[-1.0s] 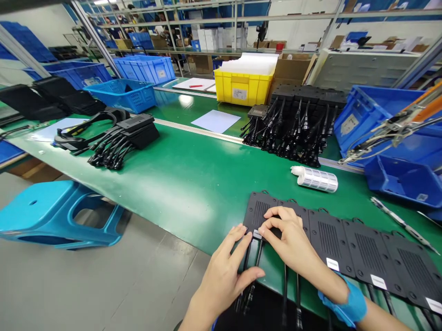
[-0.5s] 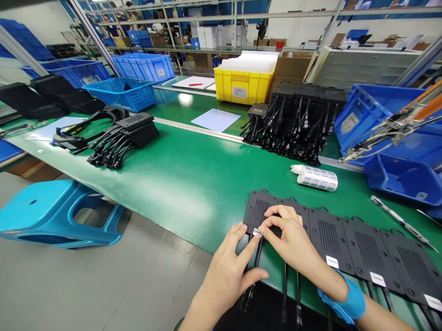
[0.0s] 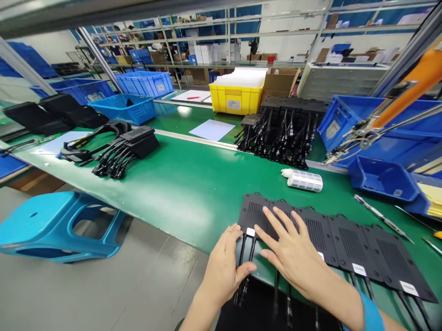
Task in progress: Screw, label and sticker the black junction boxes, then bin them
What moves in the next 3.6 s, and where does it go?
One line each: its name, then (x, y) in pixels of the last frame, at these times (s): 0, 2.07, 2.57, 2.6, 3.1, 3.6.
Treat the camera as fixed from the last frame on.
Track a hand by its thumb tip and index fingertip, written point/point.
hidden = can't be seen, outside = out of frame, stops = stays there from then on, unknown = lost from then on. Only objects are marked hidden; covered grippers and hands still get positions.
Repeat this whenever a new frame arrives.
black junction box with cables: (254, 215) hidden hidden hidden hidden (307, 263)
black junction box with cables: (283, 223) hidden hidden hidden (290, 214) (281, 218)
black junction box with cables: (316, 235) (339, 240) (326, 236) (325, 236) (315, 233) (315, 233)
black junction box with cables: (396, 261) (433, 274) (419, 269) (418, 269) (406, 265) (397, 263)
left hand: (256, 266)/(243, 232) (385, 263)/(405, 212) unknown
right hand: (262, 247)/(255, 228) outside unknown

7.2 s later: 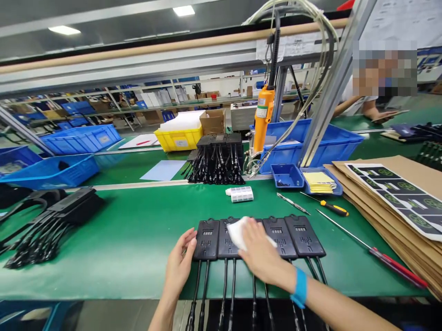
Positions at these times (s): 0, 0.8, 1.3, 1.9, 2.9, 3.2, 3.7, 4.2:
white work glove: (243, 233) (203, 264) (261, 227) (285, 218) (210, 214) (213, 203) (297, 235) (300, 247)
left hand: (194, 238)/(194, 230) (178, 242)/(188, 233) (188, 249)/(189, 236) (202, 269)/(202, 244) (228, 290)/(223, 257) (227, 281)/(223, 256) (237, 248)/(235, 232) (242, 271)/(228, 274)
right hand: (239, 255)/(240, 230) (205, 283)/(193, 267) (248, 241)/(242, 231) (278, 219)/(271, 210) (206, 226)/(191, 225) (213, 209)/(198, 209) (283, 225)/(277, 220) (291, 238)/(284, 231)

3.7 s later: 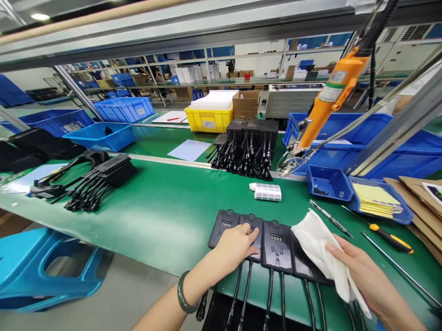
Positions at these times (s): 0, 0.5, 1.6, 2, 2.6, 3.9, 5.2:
white work glove: (325, 250) (328, 265) (358, 258) (369, 256) (225, 281) (229, 250) (431, 284)
left hand: (255, 247)/(256, 230) (261, 278)/(246, 277) (209, 237)/(212, 224) (214, 240)/(217, 226) (208, 232)/(206, 222) (189, 235)/(195, 218) unknown
right hand: (321, 242)/(309, 231) (329, 261)/(316, 246) unknown

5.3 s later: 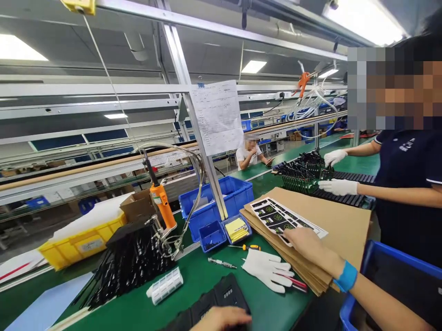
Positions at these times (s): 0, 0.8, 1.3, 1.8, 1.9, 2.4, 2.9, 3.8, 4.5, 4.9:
white sheet of black panel stickers: (278, 222) outside outside stops
black and green panel sticker: hidden (191, 309) (223, 276) (235, 299) (235, 298) (237, 301) stops
left hand: (249, 330)/(252, 308) outside outside/(144, 316) outside outside outside outside outside/(231, 329) stops
right hand: (287, 236)/(288, 244) outside (221, 256)/(225, 254) (225, 270)/(230, 273) (226, 270)/(230, 272) (227, 272)/(231, 274) (227, 271)/(231, 274) (226, 274)/(230, 275) (225, 275)/(230, 277) (227, 280)/(226, 272)

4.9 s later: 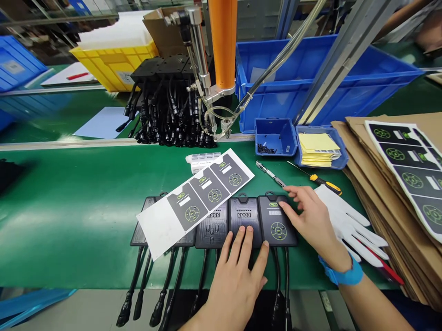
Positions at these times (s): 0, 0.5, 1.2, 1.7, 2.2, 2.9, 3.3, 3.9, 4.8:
white sheet of black panel stickers: (195, 202) (195, 202) (193, 220) (172, 255) (174, 224) (144, 216) stops
black and green panel sticker: (230, 174) (230, 174) (224, 183) (214, 238) (176, 278) (245, 224) stops
black and green panel sticker: (210, 189) (210, 189) (206, 203) (184, 249) (175, 223) (149, 215) stops
left hand: (267, 274)/(269, 243) (262, 285)/(265, 245) (199, 186)/(209, 171) (199, 202)/(198, 210) (176, 188)/(181, 194) (225, 269)/(229, 249) (230, 270)/(232, 249) (231, 273)/(230, 249) (237, 275)/(234, 247)
right hand: (280, 202)/(278, 190) outside/(264, 252) (229, 163)/(226, 153) (208, 201)/(205, 195) (197, 278)/(188, 294) (250, 202)/(254, 202) stops

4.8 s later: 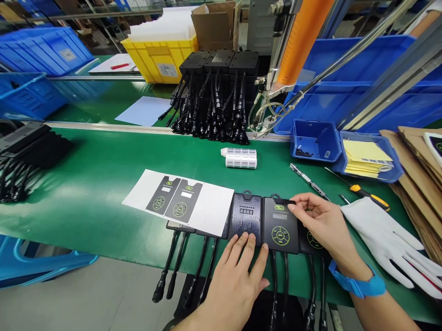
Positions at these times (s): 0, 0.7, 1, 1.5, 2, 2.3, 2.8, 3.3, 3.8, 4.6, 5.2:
white sheet of black panel stickers: (179, 202) (179, 202) (179, 202) (181, 201) (198, 224) (200, 204) (178, 200) (178, 200) (178, 200) (178, 200) (160, 204)
black and green panel sticker: (184, 200) (184, 200) (184, 200) (180, 201) (196, 244) (172, 259) (245, 223) (244, 221) (244, 221) (245, 221) (237, 239)
left hand: (268, 274)/(268, 246) (262, 268)/(267, 245) (264, 273)/(269, 247) (186, 205)/(197, 174) (185, 208)/(196, 212) (180, 186)/(187, 190) (210, 234)/(218, 221) (217, 258)/(226, 239) (226, 269)/(231, 240) (219, 262)/(229, 239) (164, 176)/(166, 178)
right hand: (288, 204)/(290, 204) (286, 205)/(288, 205) (286, 207)/(287, 205) (277, 222)/(275, 207) (209, 217)/(197, 209) (203, 253)/(191, 265) (257, 198)/(263, 201) (254, 197)/(259, 200) (252, 198)/(257, 200) (253, 200)/(257, 203) (237, 230)/(230, 216)

